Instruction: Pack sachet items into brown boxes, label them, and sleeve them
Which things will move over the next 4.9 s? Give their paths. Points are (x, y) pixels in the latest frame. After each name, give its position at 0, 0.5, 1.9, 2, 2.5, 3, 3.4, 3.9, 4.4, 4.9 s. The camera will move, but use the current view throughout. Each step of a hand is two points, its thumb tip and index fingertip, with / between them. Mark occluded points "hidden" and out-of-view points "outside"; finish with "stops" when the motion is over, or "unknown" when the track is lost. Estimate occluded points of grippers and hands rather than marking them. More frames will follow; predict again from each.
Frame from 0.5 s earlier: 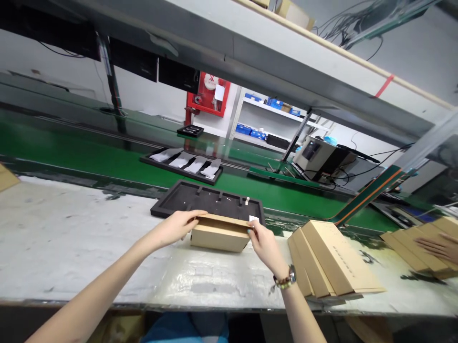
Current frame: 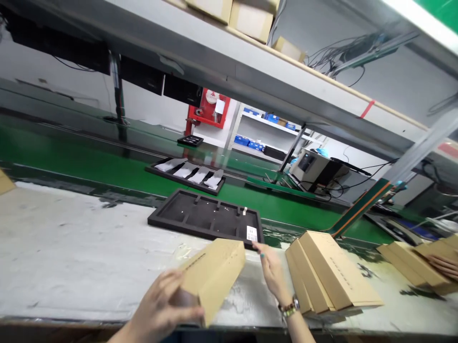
brown cardboard box: (211, 276) hidden (214, 262) stops
white barcode label: (252, 233) (252, 231) (223, 329) (222, 331) (224, 333) (223, 334) (224, 337) (225, 338) (221, 332) (211, 317)
right hand: (260, 251)/(252, 239) (247, 224)/(249, 223) (233, 295)/(231, 298) (232, 297)/(231, 301) (229, 296)/(227, 300) (230, 298)/(225, 309) (233, 296)/(226, 308) (229, 300)/(225, 310) (231, 304)/(227, 312) (226, 313)/(222, 322)

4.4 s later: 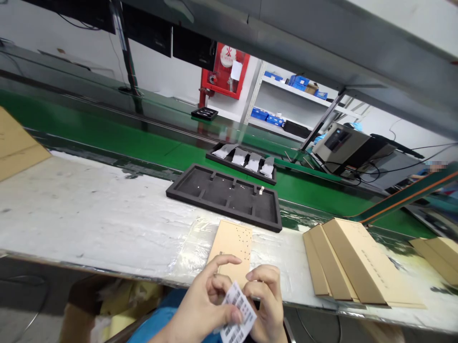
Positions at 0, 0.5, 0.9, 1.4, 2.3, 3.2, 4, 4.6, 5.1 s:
brown cardboard box: (231, 251) (231, 251) (231, 251) (231, 251) (252, 273) (238, 259) stops
white barcode label: (238, 315) (227, 299) (234, 283) (236, 281) (287, 294) (263, 273) stops
left hand: (245, 324)/(239, 265) (227, 277)/(225, 284) (233, 262)/(229, 264) (235, 265)/(228, 268) (223, 293)/(239, 298) (235, 294)/(239, 277) (235, 290)/(248, 283) stops
right hand: (249, 292)/(244, 300) (243, 301)/(239, 308) (241, 291)/(245, 300) (249, 286)/(247, 285) (297, 294)/(286, 280) (277, 269)/(280, 273) stops

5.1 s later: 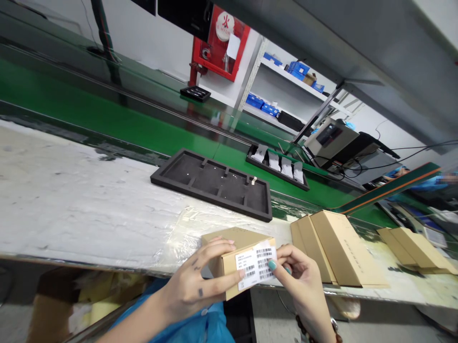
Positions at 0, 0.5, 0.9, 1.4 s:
left hand: (228, 285)/(242, 276) (228, 284)/(241, 276) (225, 283)/(239, 275) (221, 275)/(234, 267)

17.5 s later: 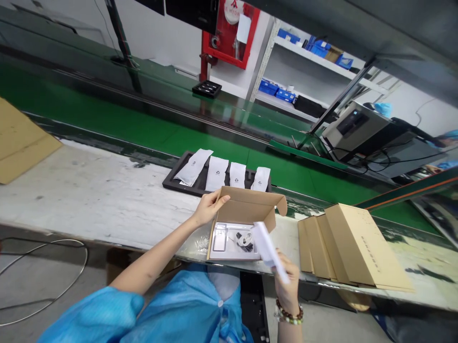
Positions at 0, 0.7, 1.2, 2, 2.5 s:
white box insert: (270, 252) (238, 240) (233, 232) (234, 241) (234, 241)
white sachet: (193, 167) (193, 167) (194, 164) (166, 232) (159, 228)
left hand: (228, 197)/(227, 201) (228, 199)/(229, 202) (204, 171)/(202, 163) (164, 239)/(174, 229) (151, 223)/(159, 225)
right hand: (273, 264)/(265, 258) (238, 255)/(232, 250) (228, 249)/(225, 236) (167, 242)/(163, 228) (168, 225)/(167, 229)

